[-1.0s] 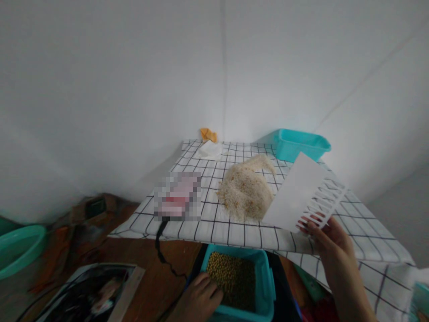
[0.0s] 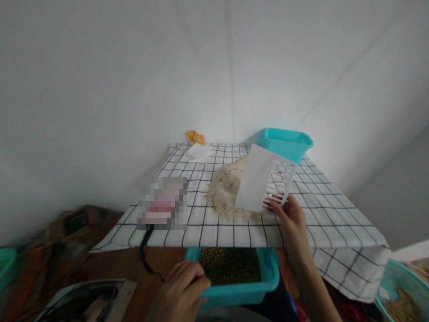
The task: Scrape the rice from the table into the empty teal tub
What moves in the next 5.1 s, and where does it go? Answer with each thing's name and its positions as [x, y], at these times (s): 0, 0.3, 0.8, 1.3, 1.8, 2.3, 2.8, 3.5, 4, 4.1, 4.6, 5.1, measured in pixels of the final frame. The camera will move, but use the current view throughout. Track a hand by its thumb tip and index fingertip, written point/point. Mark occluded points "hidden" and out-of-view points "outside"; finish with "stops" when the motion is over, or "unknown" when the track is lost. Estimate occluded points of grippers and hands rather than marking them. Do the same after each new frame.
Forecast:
white slotted plastic scraper: [265, 181] [263, 183] [266, 184] [265, 184] [266, 182] [264, 186] [264, 190] [274, 186] [272, 187] [275, 184] [272, 188] [269, 190]
teal tub of beans: [232, 271] [231, 265] [232, 266] [234, 265] [231, 264] [232, 261] stops
left hand: [193, 290]/[208, 298] [197, 272]/[205, 285] [196, 277]/[205, 288] [197, 278]/[204, 292] [200, 274]/[206, 285] [201, 273]/[208, 282] [201, 274]/[206, 286] [199, 274]/[205, 287] [200, 274]/[207, 285] stops
right hand: [274, 201]/[275, 196] [272, 205]/[273, 199] [275, 206]/[276, 199] [275, 207]/[276, 201] [278, 208]/[280, 202] [276, 209]/[278, 203] [277, 212]/[278, 204] [285, 210]/[289, 205] [285, 211]/[288, 206] [286, 210]/[289, 206] [285, 212]/[288, 206] [283, 213]/[284, 206]

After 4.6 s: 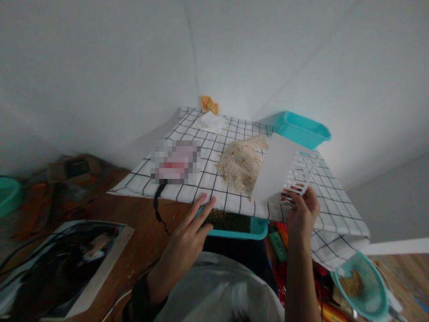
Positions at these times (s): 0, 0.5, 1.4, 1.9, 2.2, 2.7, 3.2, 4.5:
white slotted plastic scraper: [284, 171] [280, 172] [268, 155] [265, 156] [261, 157] [259, 157] [257, 159] [254, 166]
right hand: [291, 194]/[294, 190] [289, 194]/[291, 188] [267, 177]/[271, 173] [265, 178]/[269, 175] [265, 179]/[268, 174] [264, 180]/[267, 174] [263, 181]/[266, 175] [262, 187]/[265, 176]

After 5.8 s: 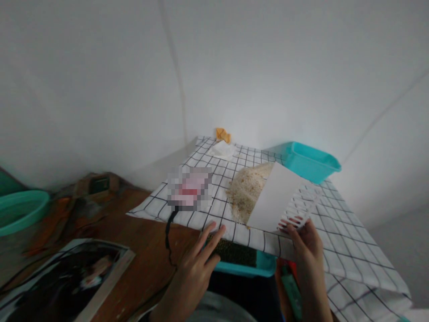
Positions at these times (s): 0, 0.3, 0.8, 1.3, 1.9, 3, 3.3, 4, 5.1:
white slotted plastic scraper: [282, 199] [282, 201] [277, 204] [301, 200] [303, 205] [301, 202] [295, 200] [287, 197] [284, 202]
right hand: [288, 225]/[291, 219] [288, 226]/[291, 219] [286, 228]/[287, 220] [301, 223]/[303, 218] [302, 223]/[304, 216] [299, 224]/[304, 217] [294, 224]/[297, 217] [287, 221]/[291, 212] [289, 228]/[289, 218]

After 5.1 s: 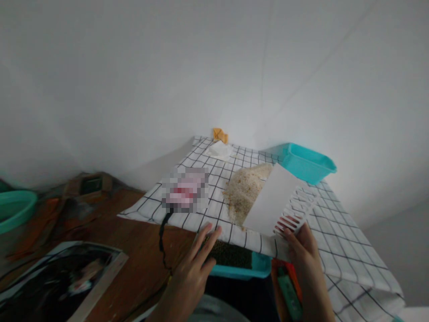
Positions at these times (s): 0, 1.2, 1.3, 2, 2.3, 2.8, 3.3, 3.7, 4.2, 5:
white slotted plastic scraper: [280, 202] [282, 204] [292, 203] [289, 206] [292, 206] [291, 207] [290, 209] [288, 212] [309, 201] [253, 151]
teal tub of beans: [235, 260] [239, 265] stops
right hand: [285, 228]/[285, 218] [288, 229]/[287, 219] [294, 228]/[295, 220] [294, 231]/[295, 222] [297, 232]/[297, 224] [296, 233]/[296, 221] [297, 235]/[296, 225] [295, 236]/[296, 226] [306, 222]/[309, 215] [273, 151]/[265, 151]

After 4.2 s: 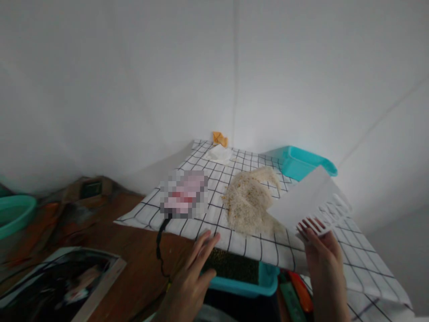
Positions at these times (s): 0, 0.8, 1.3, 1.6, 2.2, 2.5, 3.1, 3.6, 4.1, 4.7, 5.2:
white slotted plastic scraper: [311, 205] [253, 154] [230, 179] [239, 186] [246, 188] [238, 184] [230, 188] [238, 196] [248, 195] [296, 215] [274, 191]
pile of rice: [249, 202] [249, 202] [249, 202] [256, 207] [260, 210] [256, 208] [254, 208] [259, 212] [263, 214] [251, 195] [251, 195]
right hand: [308, 228]/[311, 220] [273, 154]/[265, 154] [249, 162]/[238, 166] [256, 166]/[245, 172] [263, 168]/[252, 175] [257, 166]/[243, 172] [248, 168]/[235, 174] [250, 172]/[240, 181] [264, 176]/[251, 182] [334, 210]/[319, 204] [300, 189]/[294, 187]

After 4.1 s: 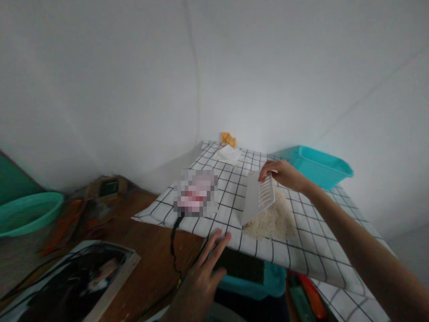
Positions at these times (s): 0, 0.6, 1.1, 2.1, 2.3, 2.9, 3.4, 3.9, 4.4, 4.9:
white slotted plastic scraper: [257, 197] [308, 218] [286, 193] [257, 219] [257, 225] [305, 241] [300, 247] [295, 222] [304, 219] [306, 240]
teal tub of beans: [248, 272] [246, 273] [245, 274] [221, 263] [221, 262] [225, 267] [244, 271] [244, 274] stops
pile of rice: [273, 216] [261, 196] stops
left hand: [212, 271]/[219, 286] [212, 272]/[220, 285] [209, 273]/[217, 289] [186, 269]/[194, 278] [184, 269]/[193, 278] [187, 270]/[198, 279] [206, 270]/[218, 281] [205, 277]/[217, 287] [207, 274]/[220, 282] [209, 271]/[220, 282]
right hand: [274, 177]/[261, 183] [351, 214]/[333, 207] [313, 191]/[306, 189] [276, 210]/[265, 204] [276, 218]/[263, 210] [338, 243]/[324, 226] [325, 245]/[314, 231] [322, 218]/[313, 211] [333, 219]/[324, 209] [339, 243]/[324, 231]

